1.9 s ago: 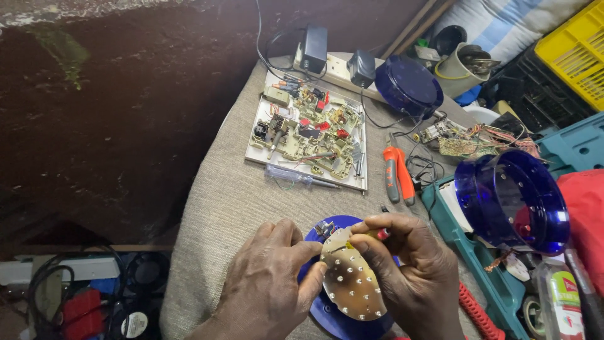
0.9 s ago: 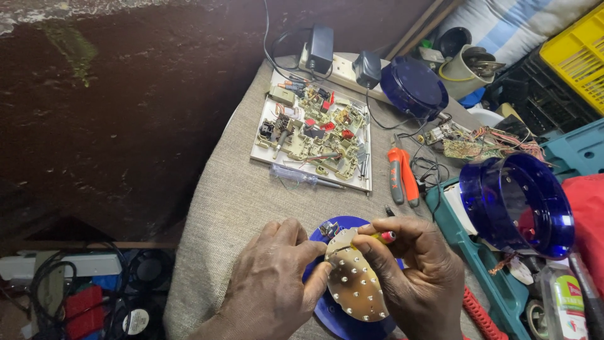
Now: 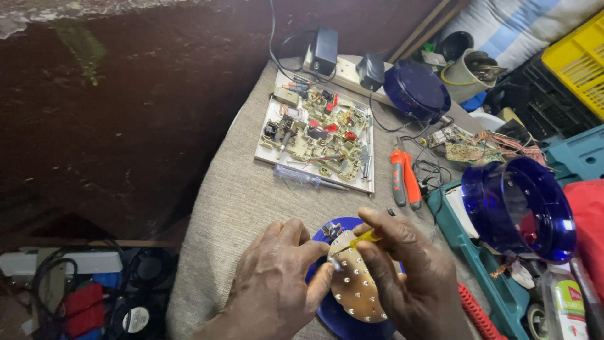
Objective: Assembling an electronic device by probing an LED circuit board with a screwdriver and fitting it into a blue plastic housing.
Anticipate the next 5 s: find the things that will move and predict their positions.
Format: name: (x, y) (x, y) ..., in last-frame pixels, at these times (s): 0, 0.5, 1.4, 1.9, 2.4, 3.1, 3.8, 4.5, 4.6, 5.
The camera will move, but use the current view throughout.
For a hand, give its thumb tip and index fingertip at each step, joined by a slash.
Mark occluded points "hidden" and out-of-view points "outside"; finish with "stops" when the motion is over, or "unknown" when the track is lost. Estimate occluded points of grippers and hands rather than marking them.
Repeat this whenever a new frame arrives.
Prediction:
small yellow screwdriver with red cap: (360, 240) (364, 236) (361, 238) (364, 237) (366, 243) (357, 246) (365, 240) (353, 247) (347, 249) (342, 249)
right hand: (362, 252)/(363, 213) (354, 242)/(378, 216) (360, 246)/(358, 213) (356, 244)/(365, 223) (367, 252)/(358, 238) (357, 247)/(365, 239) (356, 254)/(361, 224) (356, 253)/(379, 256) (361, 248)/(382, 252) (345, 245)/(384, 246)

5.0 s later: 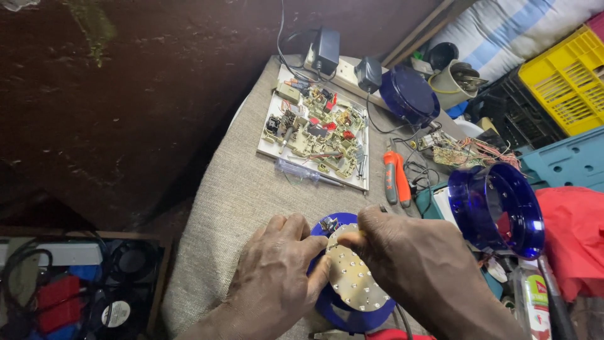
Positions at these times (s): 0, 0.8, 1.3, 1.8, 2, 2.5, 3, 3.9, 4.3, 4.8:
round LED board on blue plastic disc: (358, 272) (360, 270) (360, 270) (360, 270) (359, 270) (359, 272) (361, 271) (362, 275) (362, 268) (350, 259)
small yellow screwdriver with red cap: (339, 243) (344, 243) (348, 240) (345, 244) (357, 241) (341, 244) (343, 243) (342, 238) (375, 226) (407, 214)
left hand: (332, 262)/(325, 248) (334, 260)/(324, 252) (333, 260)/(326, 249) (334, 261)/(325, 252) (334, 260)/(327, 246) (333, 259)/(325, 251) (332, 261)/(326, 251) (334, 259)/(328, 247) (326, 267)/(322, 245) (312, 261)/(313, 225)
right hand: (343, 239)/(378, 241) (350, 241)/(386, 243) (352, 239)/(366, 239) (351, 246)/(395, 250) (357, 247)/(370, 246) (351, 239)/(368, 245) (346, 238)/(370, 239) (347, 240)/(376, 245) (469, 219)/(456, 208) (393, 220)/(397, 211)

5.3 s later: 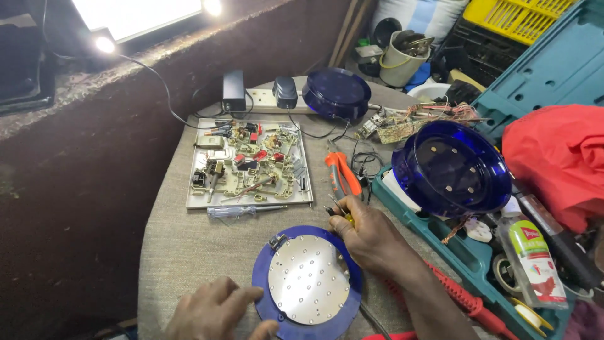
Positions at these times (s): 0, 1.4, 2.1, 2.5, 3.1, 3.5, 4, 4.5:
round LED board on blue plastic disc: (308, 280) (272, 281) (272, 283) (271, 281) (267, 280) stops
small yellow screwdriver with red cap: (347, 217) (350, 217) (332, 219) (340, 220) (340, 220) stops
thin black power cable with plug: (331, 212) (324, 216) (314, 226) (312, 221) (310, 218) (309, 218) (308, 220) (307, 223)
left hand: (277, 325)/(260, 290) (255, 223)/(266, 223) (255, 223)/(267, 222) (254, 222)/(264, 221) (249, 221)/(259, 223) (247, 219)/(257, 224) (247, 220)/(255, 225) (247, 220)/(252, 227)
right hand: (332, 217)/(335, 219) (332, 219)/(326, 228) (320, 225)/(316, 236) (319, 226)/(312, 219) (313, 228)/(309, 218) (313, 227)/(309, 217) (312, 229)/(308, 219) (311, 233)/(306, 222)

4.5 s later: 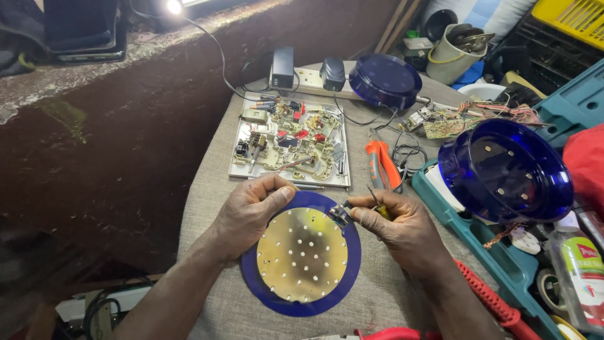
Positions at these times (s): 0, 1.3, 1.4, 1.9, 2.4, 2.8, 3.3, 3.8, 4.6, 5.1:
small yellow screwdriver with red cap: (382, 210) (397, 202) (396, 202) (396, 202) (396, 202) (395, 202) (397, 205) stops
left hand: (293, 191)/(297, 199) (287, 186)/(295, 191) (288, 186)/(295, 191) (287, 185)/(294, 190) (287, 186)/(294, 191) (284, 185)/(293, 189) (281, 186)/(292, 187) stops
right hand: (353, 214)/(348, 203) (370, 200)/(360, 189) (370, 199)/(359, 189) (370, 200)/(360, 188) (369, 201)/(359, 189) (370, 202)/(360, 190) (372, 205)/(362, 194) stops

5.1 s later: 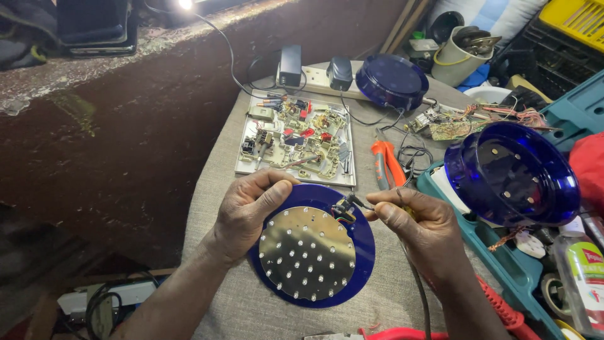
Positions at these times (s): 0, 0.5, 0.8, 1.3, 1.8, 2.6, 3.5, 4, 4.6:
round LED board on blue plastic disc: (308, 251) (308, 251) (308, 251) (307, 252) (309, 252) (317, 252) (322, 255) (319, 260) (315, 261)
small yellow screwdriver with red cap: (407, 209) (406, 209) (406, 209) (407, 209) (423, 189) (383, 199) (382, 193) (411, 189) (422, 191)
thin black power cable with plug: (357, 200) (357, 201) (356, 200) (357, 201) (360, 200) (362, 202) (361, 203) (368, 207) (378, 213)
left hand: (286, 185)/(300, 187) (287, 186)/(300, 188) (287, 186)/(300, 188) (288, 186)/(299, 188) (290, 186)/(302, 189) (308, 190)/(314, 196) (311, 195)/(314, 201) (313, 199)/(316, 207) (289, 207)/(301, 201)
right hand: (379, 208)/(369, 198) (381, 208)/(370, 198) (380, 208)/(369, 198) (380, 208)/(370, 199) (405, 186)/(396, 188) (363, 197)/(355, 207) (364, 195)/(355, 202) (401, 187)/(396, 176) (405, 185)/(399, 175)

